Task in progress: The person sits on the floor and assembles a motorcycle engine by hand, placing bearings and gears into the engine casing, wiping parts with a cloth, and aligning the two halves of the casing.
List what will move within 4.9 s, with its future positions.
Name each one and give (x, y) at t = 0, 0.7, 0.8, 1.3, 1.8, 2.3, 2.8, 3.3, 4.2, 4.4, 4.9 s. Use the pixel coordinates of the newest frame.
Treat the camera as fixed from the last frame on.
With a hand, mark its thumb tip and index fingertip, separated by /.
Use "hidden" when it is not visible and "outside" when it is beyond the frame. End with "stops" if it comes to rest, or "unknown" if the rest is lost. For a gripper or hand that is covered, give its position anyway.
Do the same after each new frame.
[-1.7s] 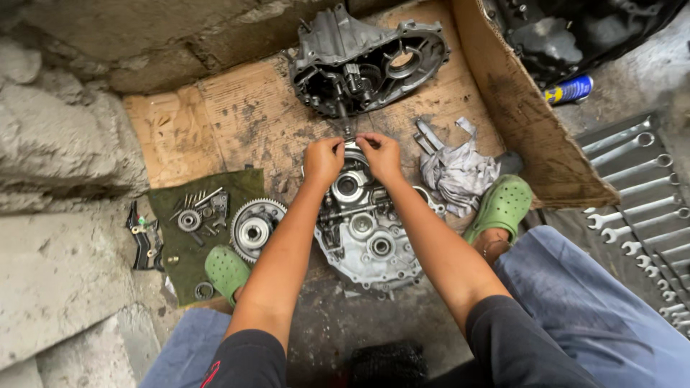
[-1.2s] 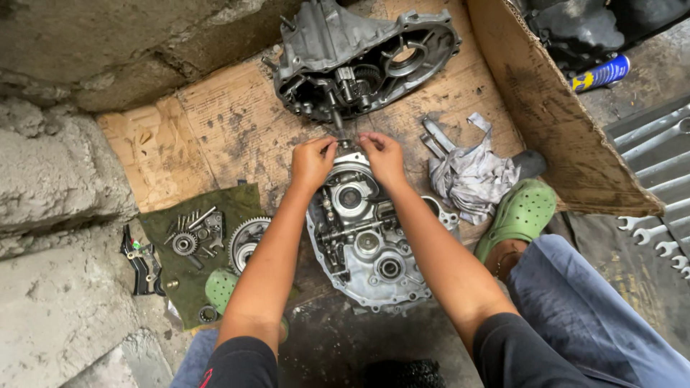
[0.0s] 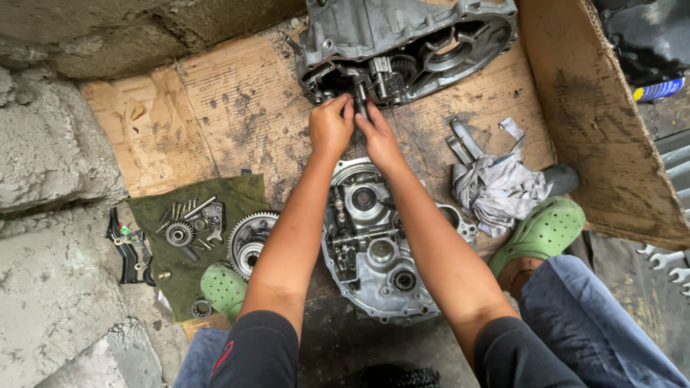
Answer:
silver casing half with bearings and shift rods: (379, 242) (379, 242) (379, 242) (379, 242) (379, 242) (385, 236) (382, 241) (383, 232) stops
large differential ring gear: (252, 246) (252, 246) (252, 246) (252, 246) (252, 246) (252, 246) (252, 246) (263, 250) (260, 247) (258, 258) (208, 294)
left hand: (350, 100)/(349, 95) (349, 88)/(341, 94) (348, 87)/(342, 88) (353, 97)/(347, 74) (341, 132)/(336, 108) (325, 241)/(319, 236) (312, 278)/(300, 270) (271, 262)/(229, 228) (280, 261)/(253, 228) (274, 270)/(242, 240) (230, 292)/(184, 279)
right hand: (357, 113)/(364, 93) (363, 103)/(359, 93) (364, 102)/(357, 98) (360, 102)/(355, 91) (371, 125)/(372, 109) (453, 230)/(480, 216) (446, 267)/(472, 257) (445, 263)/(471, 254) (451, 258)/(475, 255) stops

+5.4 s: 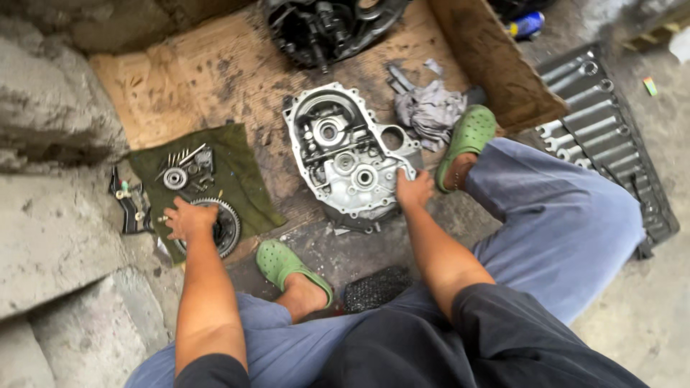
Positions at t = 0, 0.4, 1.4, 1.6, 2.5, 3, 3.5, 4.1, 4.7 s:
silver casing half with bearings and shift rods: (345, 156) (352, 156) (359, 159) stops
grey rag: (429, 111) (429, 111) (355, 104) (322, 123) (86, 187) (85, 189) (75, 198) (110, 182) (160, 169)
pair of metal pry bars: (399, 79) (399, 79) (399, 79) (399, 79) (432, 129) (428, 123) (427, 135) (451, 165) (565, 246)
left hand: (220, 205)/(175, 198) (263, 141)/(228, 120) (375, 125)/(346, 95) (306, 117)/(289, 98) (295, 239)/(286, 229) (295, 240)/(287, 231) (294, 241)/(286, 233) (299, 240)/(292, 233) (305, 238)/(300, 232)
right hand: (399, 167)/(422, 167) (407, 138)/(435, 124) (390, 109)/(385, 90) (401, 114)/(392, 106) (451, 149)/(460, 132) (436, 144)/(451, 130) (434, 143)/(441, 135) (455, 180)/(465, 185) (564, 246)/(578, 247)

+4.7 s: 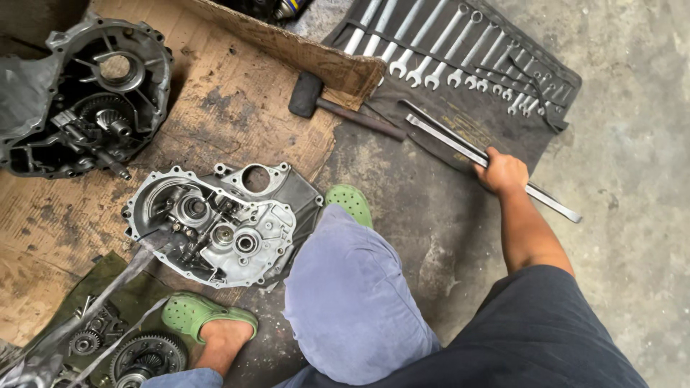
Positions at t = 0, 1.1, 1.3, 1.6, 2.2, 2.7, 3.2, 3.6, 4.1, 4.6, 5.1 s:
grey rag: (38, 366) outside (51, 382) (17, 383) outside outside outside outside outside outside outside
pair of metal pry bars: (480, 158) (457, 142) (383, 130) stops
black rubber mallet: (329, 107) (329, 107) (325, 104) (324, 112) (444, 156) hidden hidden hidden hidden hidden hidden
left hand: (241, 309)/(235, 303) (240, 309)/(236, 305) (238, 307)/(235, 304) (240, 304)/(238, 301) outside outside outside (28, 367)/outside outside outside outside
right hand: (472, 166)/(486, 158) (421, 124)/(427, 114) (372, 125)/(377, 110) (339, 130)/(344, 112) (457, 178)/(467, 164) (344, 73)/(348, 52) (75, 302)/(73, 292) outside (115, 232)/(120, 223) (248, 198)/(247, 189) (266, 195)/(295, 181)

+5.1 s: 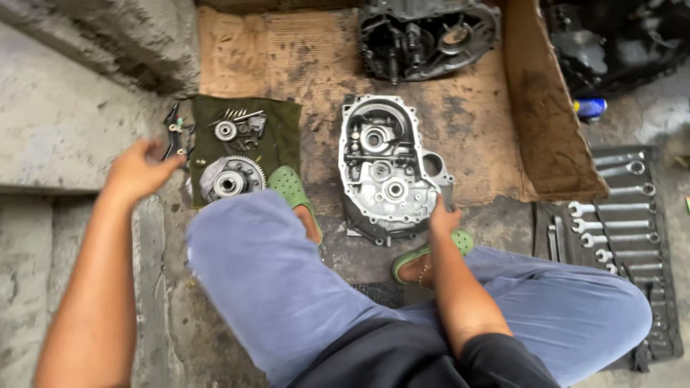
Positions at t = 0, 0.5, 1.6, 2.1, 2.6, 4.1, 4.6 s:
silver casing half with bearings and shift rods: (388, 167) (390, 169) (391, 171) (387, 172) (387, 171) (331, 147) (330, 140)
left hand: (187, 163)/(159, 148) (373, 123)/(370, 89) (358, 145)/(350, 147) (354, 165)/(348, 172) (350, 165)/(350, 166) (289, 166)/(290, 174) (293, 136)/(284, 145)
right hand: (439, 188)/(456, 201) (431, 201)/(424, 211) (454, 180)/(459, 185) (413, 176)/(423, 173) (412, 175)/(423, 173) (359, 139)/(368, 136) (355, 136)/(365, 138)

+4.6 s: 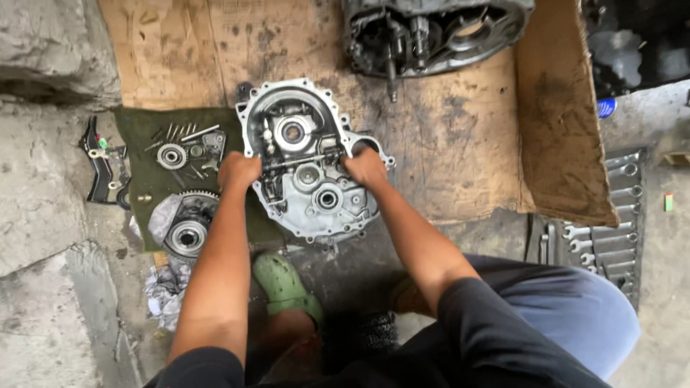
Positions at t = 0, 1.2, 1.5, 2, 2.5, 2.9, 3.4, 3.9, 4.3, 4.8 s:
silver casing half with bearings and shift rods: (308, 164) (350, 172) stops
casing half with gear shafts: (433, 34) (452, 8) (446, 18) (450, 74) (536, 127) (518, 176) (506, 179) (513, 173) (511, 167) (518, 151)
left hand: (259, 155)/(247, 163) outside outside (344, 32)/(341, 38) (464, 14)/(445, 53) (430, 108)/(412, 123) (410, 149)/(393, 157) (454, 138)/(439, 114) (450, 119)/(438, 111) (433, 123)/(417, 120)
right hand: (341, 157)/(351, 154) (520, 33)/(497, 39) (502, 59)/(487, 72) (506, 134)/(486, 133) (571, 158)/(535, 140) (563, 183)/(529, 172) (568, 162)/(541, 160) (573, 143)/(551, 146) (563, 157)/(545, 163) (540, 159)/(534, 150)

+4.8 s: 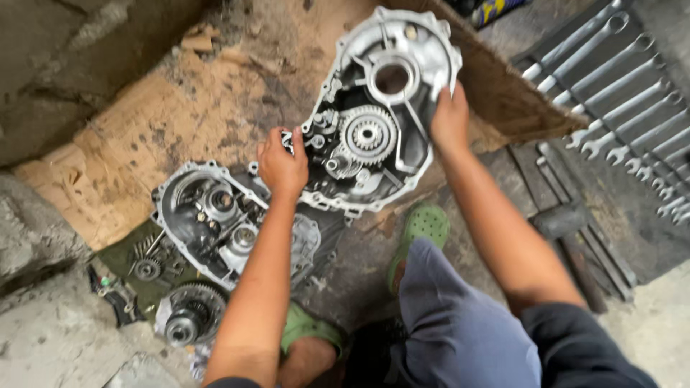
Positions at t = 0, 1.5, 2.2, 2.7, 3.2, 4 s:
casing half with gear shafts: (372, 119) (333, 163) (327, 175) (326, 177) (333, 186) (318, 185)
left hand: (300, 131)/(289, 135) (230, 186)/(238, 199) (264, 230)/(275, 233) (256, 211)/(263, 215) (253, 218)/(260, 229) (228, 234)/(228, 231)
right hand: (446, 90)/(440, 80) (380, 24)/(350, 58) (334, 88)/(354, 125) (380, 78)/(382, 123) (386, 95)/(378, 134) (366, 97)/(359, 123)

